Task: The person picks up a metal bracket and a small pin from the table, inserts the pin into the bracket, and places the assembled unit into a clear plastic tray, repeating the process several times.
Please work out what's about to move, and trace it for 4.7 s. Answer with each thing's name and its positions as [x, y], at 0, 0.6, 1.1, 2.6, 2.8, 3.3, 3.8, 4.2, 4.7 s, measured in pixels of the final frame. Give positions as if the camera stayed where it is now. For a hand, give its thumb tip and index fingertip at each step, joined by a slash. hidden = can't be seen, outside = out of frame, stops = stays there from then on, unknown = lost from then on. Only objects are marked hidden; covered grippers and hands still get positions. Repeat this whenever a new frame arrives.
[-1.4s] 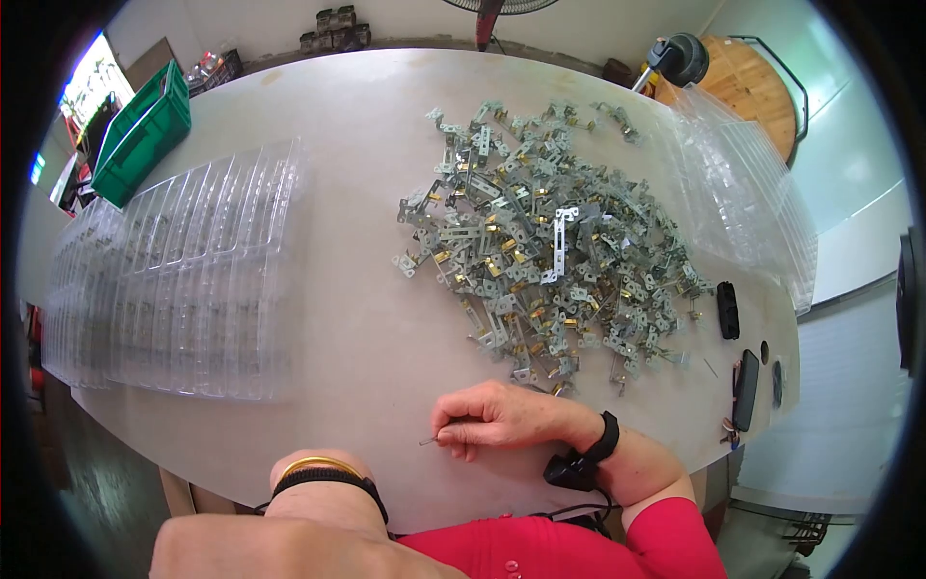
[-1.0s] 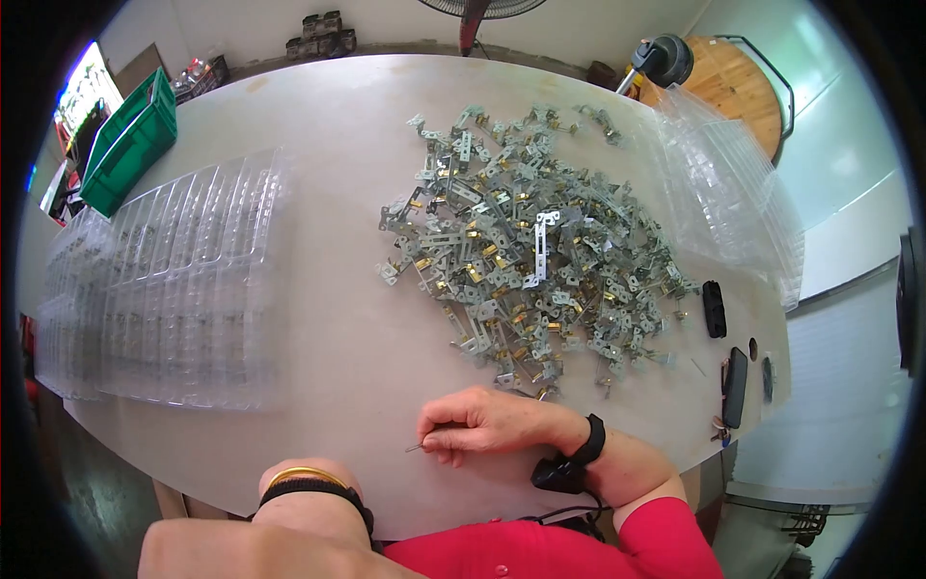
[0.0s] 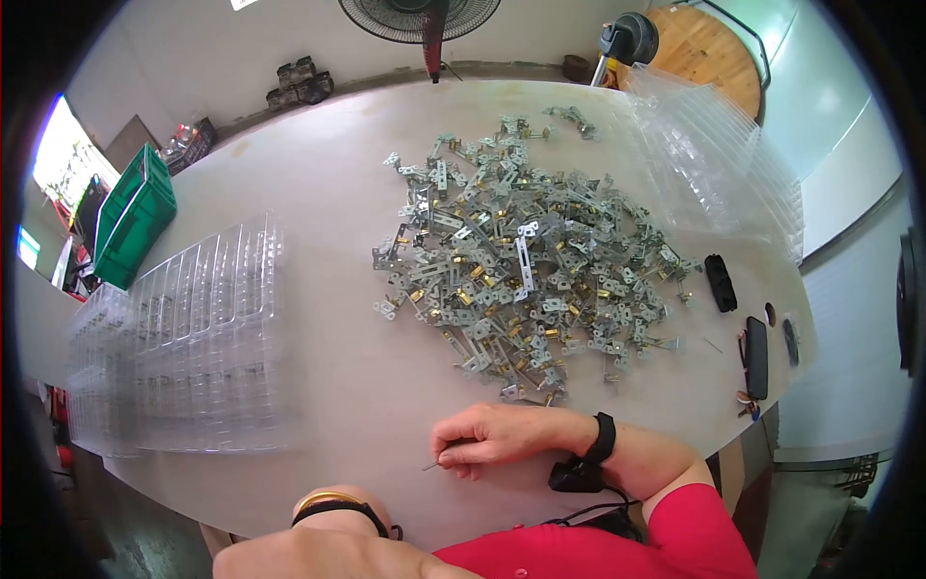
thin metal pin tool: [434, 465] [435, 465] [437, 467] [437, 469] [438, 478] [457, 315] [453, 302] [452, 306] [456, 313]
metal bracket with brass fitting: hidden hidden hidden [458, 340] [450, 351] [432, 343] [437, 337] [437, 335] [435, 323]
right hand: [444, 461]/[448, 465] [446, 460]/[452, 464] [450, 462]/[456, 464] [452, 467]/[457, 469] [453, 476]/[455, 475] [473, 346]/[468, 338] [478, 309]/[480, 304] [479, 315]/[483, 312] [478, 317]/[482, 306]

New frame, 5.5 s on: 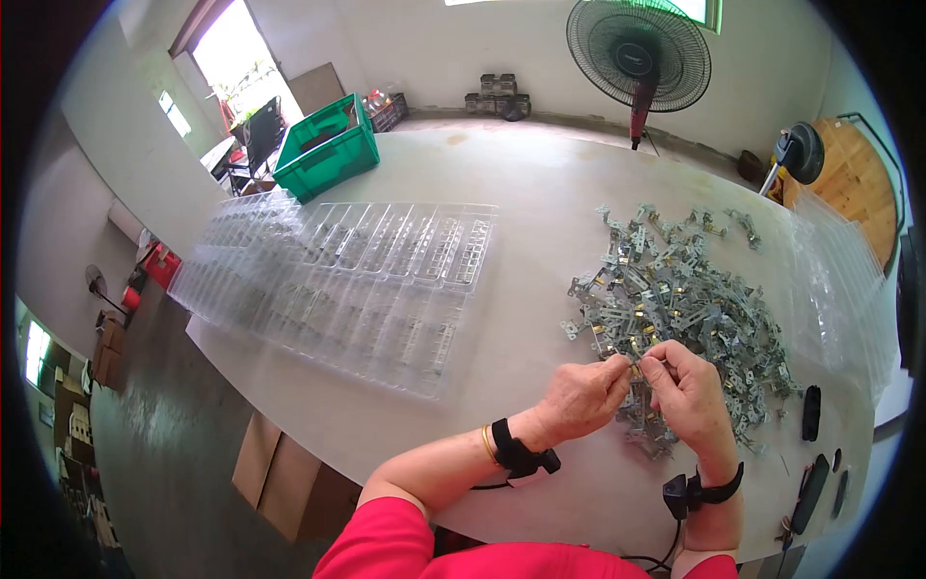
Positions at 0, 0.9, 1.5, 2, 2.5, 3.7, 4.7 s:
thin metal pin tool: [641, 362] [649, 346] [653, 355] [652, 356] [649, 350] [651, 357] [615, 365]
metal bracket with brass fitting: [631, 369] [607, 358] [618, 357] [620, 361] [622, 365] [630, 367] [590, 329]
left hand: [624, 374]/[620, 374] [610, 340]/[623, 357] [614, 350]/[623, 358] [615, 358]/[619, 359] [620, 369]/[624, 364] [625, 369]/[625, 363] [580, 320]/[599, 316]
right hand: [648, 364]/[647, 365] [663, 354]/[665, 350] [666, 360]/[669, 357] [666, 363]/[669, 360] [661, 356]/[646, 366] [668, 348]/[666, 355] [623, 373]/[631, 366]

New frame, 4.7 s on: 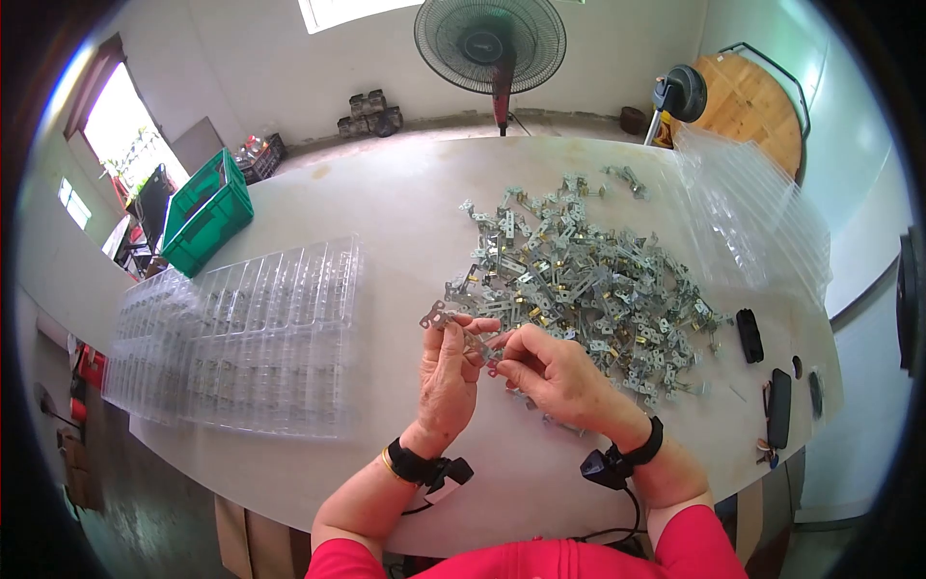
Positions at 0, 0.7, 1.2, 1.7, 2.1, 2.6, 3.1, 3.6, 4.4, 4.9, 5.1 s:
thin metal pin tool: [495, 362] [539, 320] [522, 360] [524, 327] [523, 330] [519, 333] [524, 329] [524, 323] [533, 331] [526, 333] [527, 328]
metal bracket with brass fitting: [460, 333] [488, 334] [486, 373] [491, 356] [490, 354] [500, 352] [507, 364] [484, 350] [499, 349] [519, 363] [521, 360]
left hand: [448, 327]/[465, 317] [478, 340]/[493, 320] [470, 336]/[511, 361] [485, 339]/[509, 342] [488, 338]/[508, 337] [500, 348]/[510, 340] [518, 363]/[526, 350] [480, 336]/[493, 329] [495, 349]/[504, 339] [520, 371]/[518, 351] [518, 371]/[514, 348]
right hand: [505, 368]/[513, 357] [543, 334]/[553, 320] [530, 366]/[534, 352] [539, 333]/[541, 324] [538, 334]/[539, 324] [532, 339]/[536, 322] [536, 333]/[539, 328] [537, 333]/[542, 329] [543, 329]/[539, 329] [533, 331]/[528, 337] [534, 327]/[531, 332]

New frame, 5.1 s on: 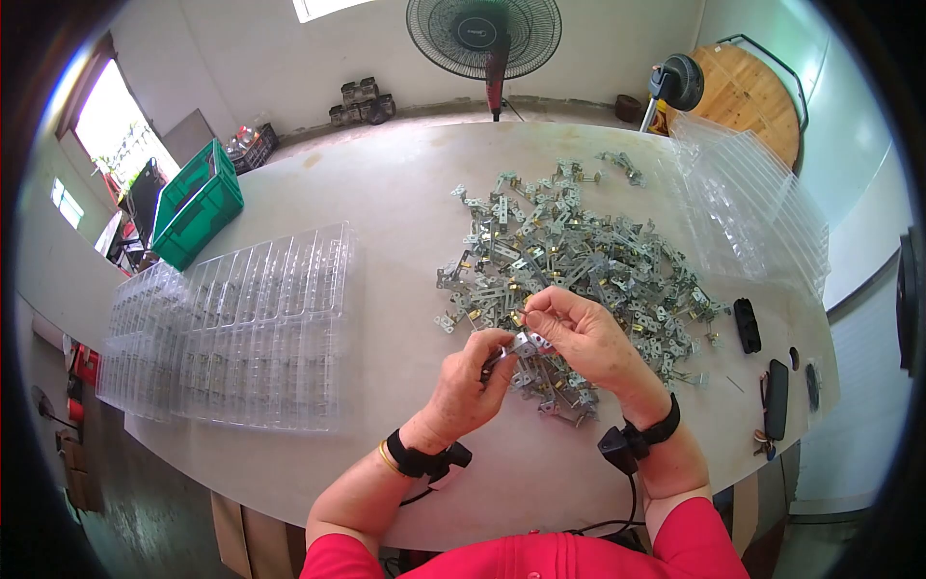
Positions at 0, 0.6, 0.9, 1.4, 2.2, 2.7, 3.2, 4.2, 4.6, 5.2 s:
thin metal pin tool: [521, 316] [533, 300] [534, 298] [546, 290] [507, 333] [516, 333] [518, 333] [553, 291] [560, 305] [528, 333]
metal bracket with brass fitting: [515, 349] [516, 337] [525, 342] [505, 346] [491, 339] [501, 345] [503, 343] [532, 367] [541, 374] [524, 361]
left hand: [512, 360]/[508, 337] [507, 356]/[501, 325] [504, 356]/[516, 351] [502, 353]/[505, 345] [499, 344]/[488, 331] [506, 347]/[497, 336] [507, 349]/[494, 342] [522, 365]/[517, 359] [531, 371]/[529, 357] [517, 381]/[508, 362]
right hand: [529, 315]/[526, 320] [541, 300]/[537, 305] [544, 297]/[541, 305] [552, 299]/[553, 296] [526, 339]/[531, 336] [527, 333]/[531, 330] [528, 337]/[533, 336] [566, 292]/[563, 293] [575, 297]/[568, 304] [546, 326]/[540, 326]

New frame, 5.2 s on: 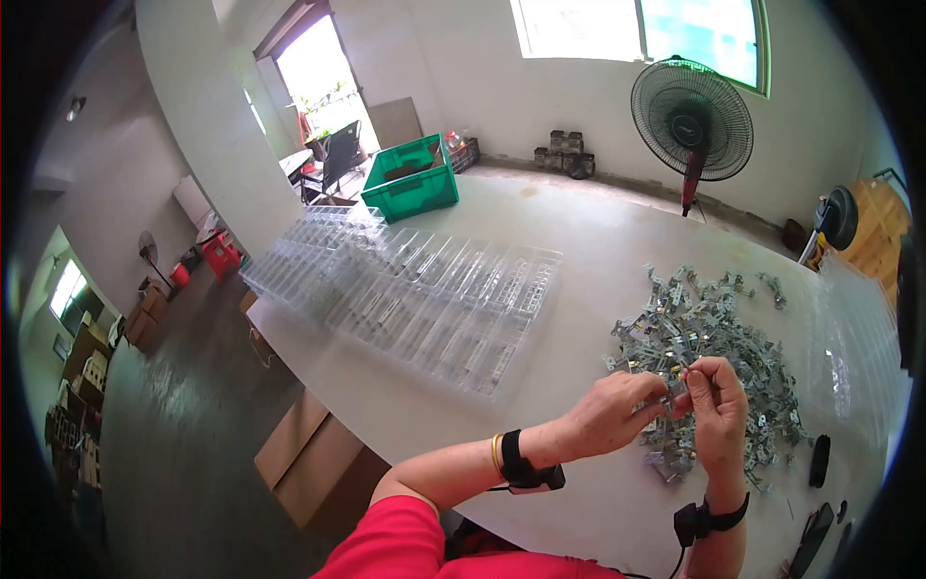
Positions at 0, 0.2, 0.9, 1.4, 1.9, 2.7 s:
thin metal pin tool: [683, 372] [697, 360] [556, 470] [549, 477] [550, 477] [711, 371]
metal bracket with brass fitting: [670, 395] [638, 378] [394, 308] [399, 319] hidden hidden
left hand: [659, 409]/[659, 391] [635, 383]/[634, 368] [397, 298]/[392, 297] [401, 314]/[400, 311] [402, 321]/[397, 316] [647, 389]/[643, 384]
right hand: [696, 371]/[691, 370] [702, 369]/[697, 365] [566, 471]/[567, 466] [560, 477]/[558, 474] [560, 480]/[559, 477] [713, 376]/[705, 379]

